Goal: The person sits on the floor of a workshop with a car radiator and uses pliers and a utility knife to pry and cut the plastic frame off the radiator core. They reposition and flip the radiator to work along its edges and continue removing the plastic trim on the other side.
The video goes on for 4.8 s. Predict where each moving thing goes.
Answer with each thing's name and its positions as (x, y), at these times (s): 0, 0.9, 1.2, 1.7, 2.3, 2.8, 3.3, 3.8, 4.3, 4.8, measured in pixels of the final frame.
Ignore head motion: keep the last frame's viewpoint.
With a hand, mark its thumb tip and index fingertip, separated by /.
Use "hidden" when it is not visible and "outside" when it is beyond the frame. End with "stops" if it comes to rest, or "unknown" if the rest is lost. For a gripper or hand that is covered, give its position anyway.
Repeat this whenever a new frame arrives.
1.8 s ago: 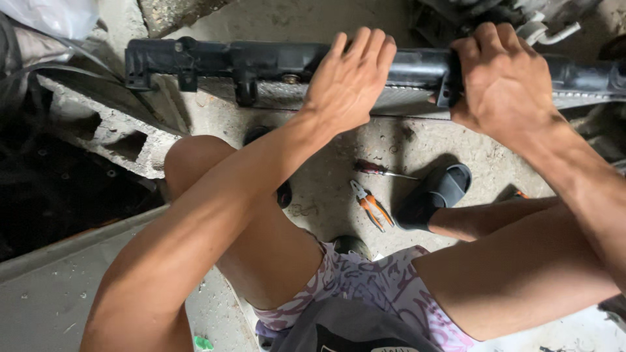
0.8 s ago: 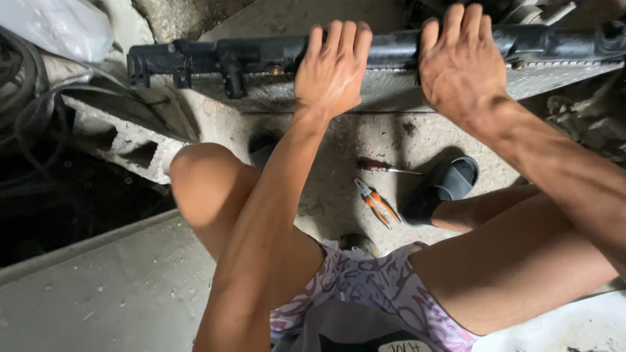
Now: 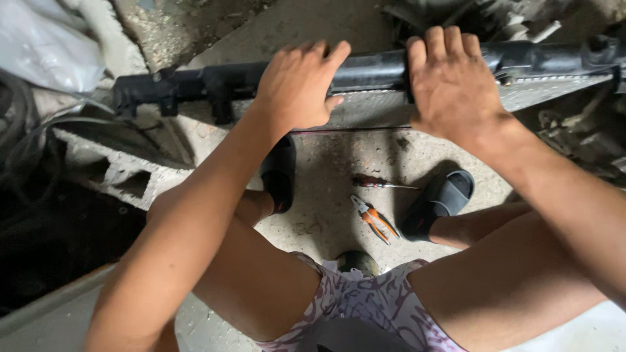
car radiator with black plastic tanks: (367, 90) (363, 95) (362, 97) (370, 93) (312, 77) (232, 67) (204, 94) (391, 78) (428, 166) (442, 136)
left hand: (334, 101)/(339, 47) (350, 117)/(339, 100) (302, 73)/(311, 88) (305, 46)/(307, 73) outside outside unknown

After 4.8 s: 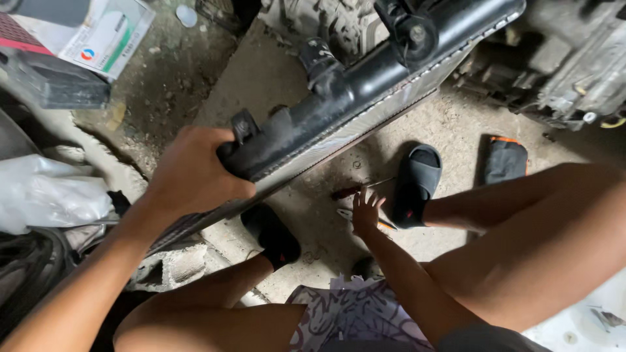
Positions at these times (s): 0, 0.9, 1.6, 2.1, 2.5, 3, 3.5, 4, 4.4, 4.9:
car radiator with black plastic tanks: (313, 132) (321, 112) (303, 119) (281, 130) (265, 143) (261, 147) stops
orange-handled pliers: (366, 220) hidden (330, 209) (300, 198) (259, 197) (242, 199) (243, 203) (245, 203) (278, 229) (272, 217)
left hand: (246, 189)/(232, 163) (268, 143)/(264, 132) (251, 139)/(247, 111) (194, 182)/(164, 145) (204, 182)/(182, 162) (209, 179)/(186, 160) (209, 180)/(185, 159) (208, 180)/(184, 158) (222, 171)/(189, 129) (224, 165)/(192, 131)
right hand: (351, 221)/(355, 186) (344, 234)/(345, 226) (333, 215)/(322, 202) (314, 216)/(304, 209) (274, 216)/(258, 200) (257, 218)/(249, 210) (249, 218)/(245, 207) (250, 222)/(246, 206) (285, 244)/(275, 230) (278, 234)/(269, 222)

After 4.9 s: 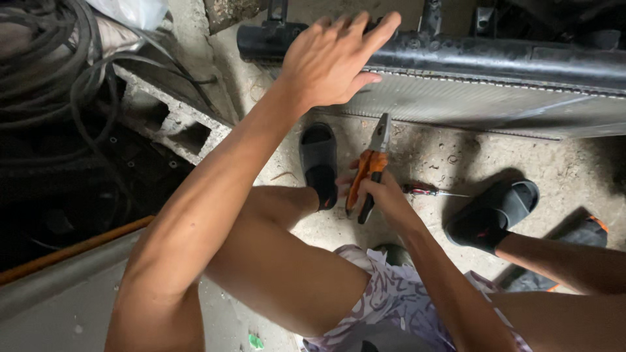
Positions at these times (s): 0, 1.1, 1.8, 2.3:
orange-handled pliers: (371, 166) (375, 132) (368, 129) (363, 149)
left hand: (378, 78)/(395, 11) (366, 51)/(386, 21) (359, 76)/(389, 14) unknown
right hand: (363, 186)/(354, 165) (360, 151)/(367, 126) (354, 156)/(367, 120) (349, 152)/(361, 128)

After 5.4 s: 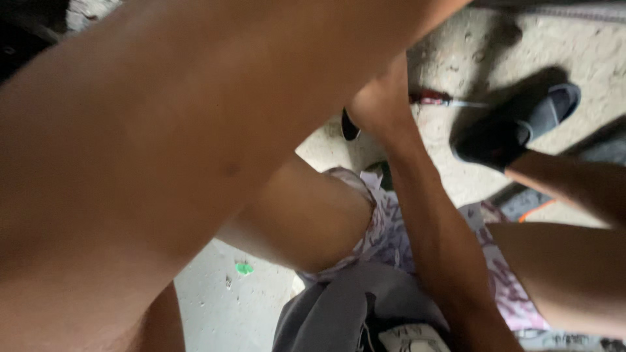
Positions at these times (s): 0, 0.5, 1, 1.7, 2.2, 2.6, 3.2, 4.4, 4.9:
orange-handled pliers: (349, 122) (354, 104) (376, 48) (375, 64) (393, 62) (425, 78) (456, 75) (464, 84) (463, 93)
right hand: (336, 59)/(332, 51) (333, 111)/(365, 79) (357, 83)/(357, 59) (371, 108)/(361, 81) (381, 95)/(379, 84) (415, 119)/(416, 112) (437, 112)/(439, 99) (450, 114)/(453, 93) (444, 116)/(443, 96)

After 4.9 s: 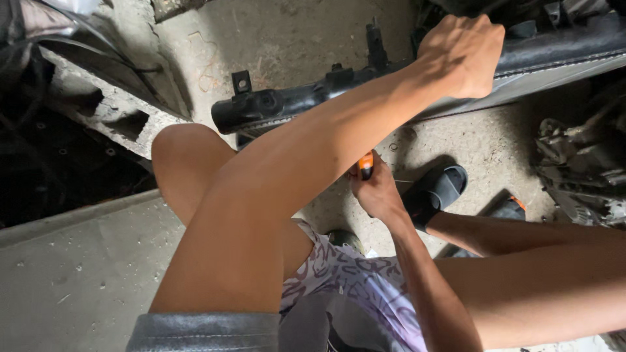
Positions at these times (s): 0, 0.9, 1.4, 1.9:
car radiator with black plastic tanks: (479, 78) (471, 86) (467, 84) (465, 90)
orange-handled pliers: (366, 162) (369, 168) (370, 164) (379, 164)
right hand: (356, 177)/(354, 165) (360, 191)/(359, 178) (363, 176)/(359, 171) (371, 187)/(370, 178)

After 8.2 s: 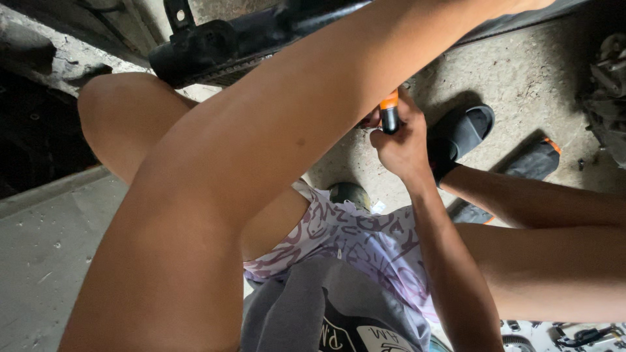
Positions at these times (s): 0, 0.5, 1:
orange-handled pliers: (389, 104) (383, 96) (373, 80)
right hand: (377, 135)/(372, 111) (374, 109)/(373, 93) (369, 109)/(366, 102)

